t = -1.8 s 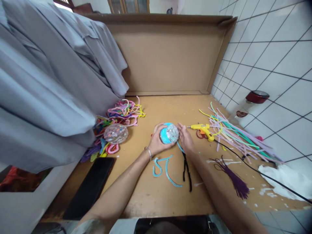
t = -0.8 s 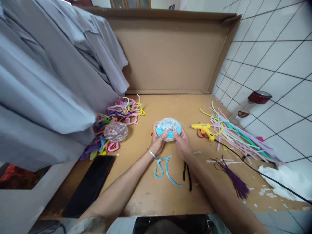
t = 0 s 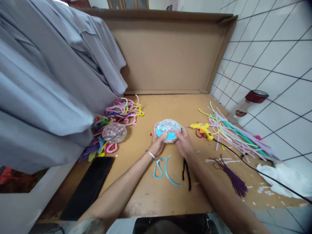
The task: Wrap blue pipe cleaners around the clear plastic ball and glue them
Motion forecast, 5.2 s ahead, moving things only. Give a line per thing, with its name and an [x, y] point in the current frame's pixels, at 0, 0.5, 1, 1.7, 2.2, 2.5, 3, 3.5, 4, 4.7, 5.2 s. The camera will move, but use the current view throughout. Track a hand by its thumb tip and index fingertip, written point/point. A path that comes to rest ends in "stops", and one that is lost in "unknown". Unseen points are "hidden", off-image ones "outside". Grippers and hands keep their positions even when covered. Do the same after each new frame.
clear plastic ball wrapped with blue pipe cleaners: [168, 131] [170, 129] [168, 129] [169, 129] [169, 131] [172, 137] [169, 132] [171, 134] [171, 131] [171, 136] [171, 137]
left hand: [166, 134]/[162, 122] [162, 128]/[167, 121] [165, 132]/[169, 123] [161, 128]/[170, 125] [163, 131]/[172, 126] [164, 139]/[176, 131] [163, 131]/[171, 126] [162, 131]/[173, 127] [164, 133]/[174, 127] [164, 138]/[174, 128] [166, 140]/[174, 128]

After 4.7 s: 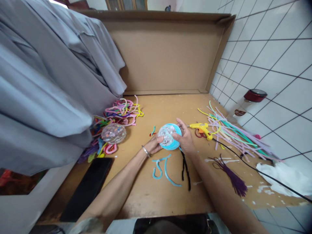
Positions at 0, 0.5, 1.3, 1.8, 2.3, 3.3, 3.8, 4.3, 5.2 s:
clear plastic ball wrapped with blue pipe cleaners: [170, 136] [170, 138] [173, 131] stops
left hand: [163, 138]/[173, 128] [165, 140]/[174, 128] [171, 137]/[167, 124] [169, 138]/[167, 122] [168, 139]/[169, 123] [168, 131]/[171, 124] [166, 132]/[169, 124] [164, 133]/[171, 125] [170, 138]/[167, 123]
right hand: [171, 133]/[175, 119] [174, 130]/[175, 120] [180, 126]/[179, 121] [169, 134]/[174, 120] [175, 129]/[173, 122] [167, 133]/[180, 120] [174, 129]/[181, 120] [175, 128]/[179, 118] [170, 130]/[180, 120]

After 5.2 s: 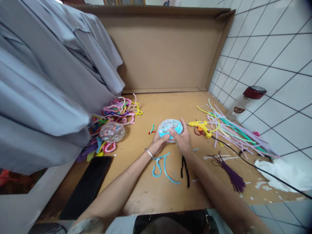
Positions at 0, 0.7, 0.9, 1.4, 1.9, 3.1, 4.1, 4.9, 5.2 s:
left hand: [169, 135]/[166, 121] [167, 135]/[168, 121] [167, 134]/[167, 121] [163, 134]/[170, 124] [162, 135]/[170, 122] [162, 125]/[172, 123] [158, 133]/[167, 120] [166, 136]/[166, 121] [170, 144]/[167, 122]
right hand: [169, 128]/[179, 118] [174, 126]/[180, 118] [166, 131]/[180, 118] [173, 126]/[178, 119] [176, 125]/[174, 118] [168, 132]/[182, 116] [176, 128]/[173, 119] [171, 130]/[180, 119] [177, 125]/[181, 120]

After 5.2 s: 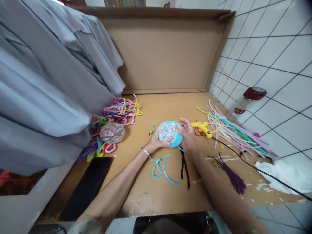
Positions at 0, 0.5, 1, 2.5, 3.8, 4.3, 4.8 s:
clear plastic ball wrapped with blue pipe cleaners: [170, 134] [163, 125] [168, 132] [168, 131] [169, 139] [163, 135] [165, 134]
left hand: [171, 145]/[167, 123] [171, 136]/[156, 119] [157, 126]/[157, 121] [171, 138]/[166, 124] [175, 150]/[169, 134] [168, 140]/[161, 127] [160, 134]/[161, 125]
right hand: [177, 126]/[181, 120] [166, 131]/[170, 123] [163, 143]/[169, 122] [164, 139]/[172, 120] [178, 127]/[168, 128] [170, 135]/[165, 126] [163, 140]/[167, 125]

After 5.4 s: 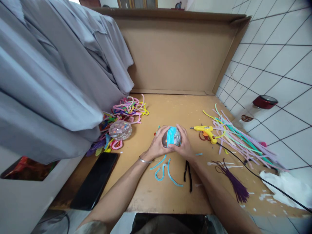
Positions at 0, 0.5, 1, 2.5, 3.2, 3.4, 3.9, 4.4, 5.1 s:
clear plastic ball wrapped with blue pipe cleaners: [172, 137] [173, 139] [171, 139] [166, 130] [170, 133] [170, 133] [170, 134] [174, 140] [174, 142]
left hand: [175, 149]/[170, 127] [176, 151]/[170, 127] [174, 151]/[171, 128] [165, 138]/[158, 123] [172, 144]/[162, 126] [169, 140]/[164, 125] [168, 142]/[166, 124] [175, 153]/[171, 128] [176, 156]/[171, 126]
right hand: [168, 144]/[174, 126] [168, 144]/[171, 129] [180, 136]/[175, 128] [173, 137]/[179, 125] [173, 137]/[177, 132] [176, 136]/[179, 132] [183, 132]/[180, 134] [186, 129]/[173, 132] [184, 131]/[172, 132]

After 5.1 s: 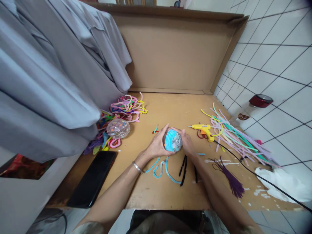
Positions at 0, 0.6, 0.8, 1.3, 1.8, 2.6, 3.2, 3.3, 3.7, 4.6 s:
clear plastic ball wrapped with blue pipe cleaners: [173, 140] [172, 141] [171, 140] [170, 137] stops
light blue pipe cleaner: [200, 154] [200, 154] [200, 154] [200, 154] [186, 146] [181, 143] [181, 148] [181, 148] [180, 152] [181, 141]
left hand: [174, 154]/[169, 125] [175, 153]/[169, 124] [175, 151]/[169, 124] [176, 147]/[170, 128] [176, 144]/[169, 127] [174, 143]/[169, 127] [175, 143]/[170, 129] [175, 143]/[170, 129] [176, 143]/[170, 129] [176, 143]/[172, 130]
right hand: [182, 129]/[170, 130] [178, 133]/[168, 129] [177, 135]/[167, 129] [184, 131]/[180, 124] [187, 140]/[182, 141] [182, 132]/[178, 130] [181, 131]/[181, 126] [180, 132]/[179, 130] [181, 133]/[177, 131] [177, 136]/[175, 136]

